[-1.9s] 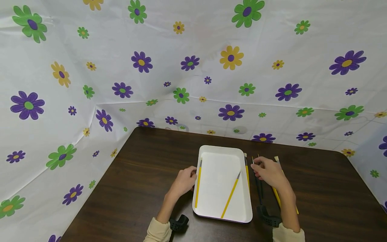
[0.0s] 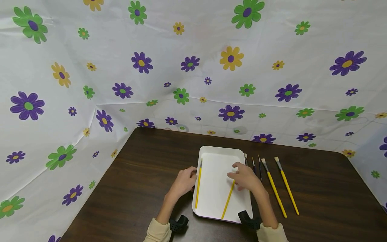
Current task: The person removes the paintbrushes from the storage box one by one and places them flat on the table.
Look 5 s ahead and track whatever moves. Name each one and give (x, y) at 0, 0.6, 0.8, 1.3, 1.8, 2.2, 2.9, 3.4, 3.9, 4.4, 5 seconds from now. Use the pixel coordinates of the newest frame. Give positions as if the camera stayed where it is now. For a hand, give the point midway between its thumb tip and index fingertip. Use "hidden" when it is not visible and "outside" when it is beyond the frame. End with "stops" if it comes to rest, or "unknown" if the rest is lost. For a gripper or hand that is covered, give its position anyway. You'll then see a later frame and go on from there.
thin yellow paintbrush: (230, 196) (228, 194) (226, 193) (221, 192) (212, 191) (208, 191) (204, 190) (203, 190) (206, 187) (211, 181) (226, 169)
right hand: (234, 173) (230, 176) (228, 179) (222, 182) (216, 185) (211, 186) (206, 188) (205, 187) (208, 183) (214, 175) (229, 165)

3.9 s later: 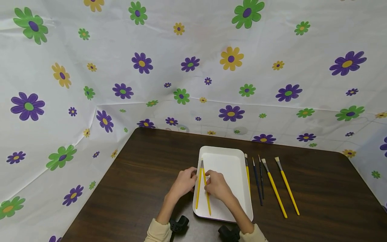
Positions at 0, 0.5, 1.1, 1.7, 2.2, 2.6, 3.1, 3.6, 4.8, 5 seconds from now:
thin yellow paintbrush: (206, 188) (212, 181) (226, 169) (237, 166) (249, 167) (261, 166) (270, 170) (280, 180) (286, 186) (286, 186)
right hand: (208, 183) (214, 176) (229, 166) (240, 162) (253, 161) (265, 163) (275, 168) (286, 174) (288, 173) (289, 170)

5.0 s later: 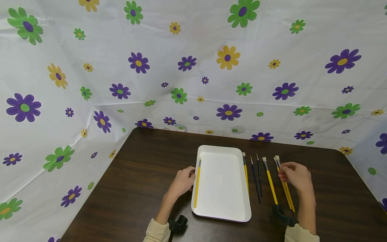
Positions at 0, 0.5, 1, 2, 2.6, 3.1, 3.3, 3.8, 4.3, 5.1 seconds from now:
right hand: (286, 168) (284, 163) (279, 161) (259, 159) (244, 159) (227, 163) (223, 165) (209, 173) (202, 179) (201, 181)

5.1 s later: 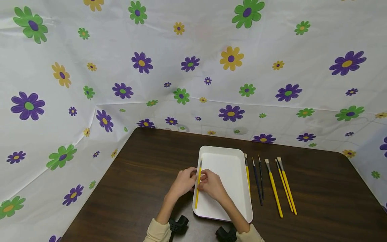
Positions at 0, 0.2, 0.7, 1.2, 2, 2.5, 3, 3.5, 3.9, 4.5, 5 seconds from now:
thin yellow paintbrush: (198, 184) (198, 184) (199, 184) (198, 185) (199, 185) (206, 181) (214, 176) (223, 170) (229, 167) (247, 166) (261, 165)
right hand: (202, 181) (202, 181) (202, 181) (200, 183) (203, 183) (209, 178) (216, 173) (225, 168) (232, 166) (250, 163) (265, 164)

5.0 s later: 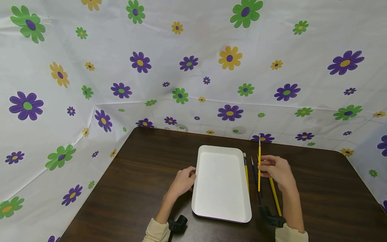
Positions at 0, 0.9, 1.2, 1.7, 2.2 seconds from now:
thin yellow paintbrush: (259, 164) (274, 170) (278, 174) (278, 179) (276, 182)
right hand: (264, 163) (280, 170) (283, 175) (284, 179) (285, 180)

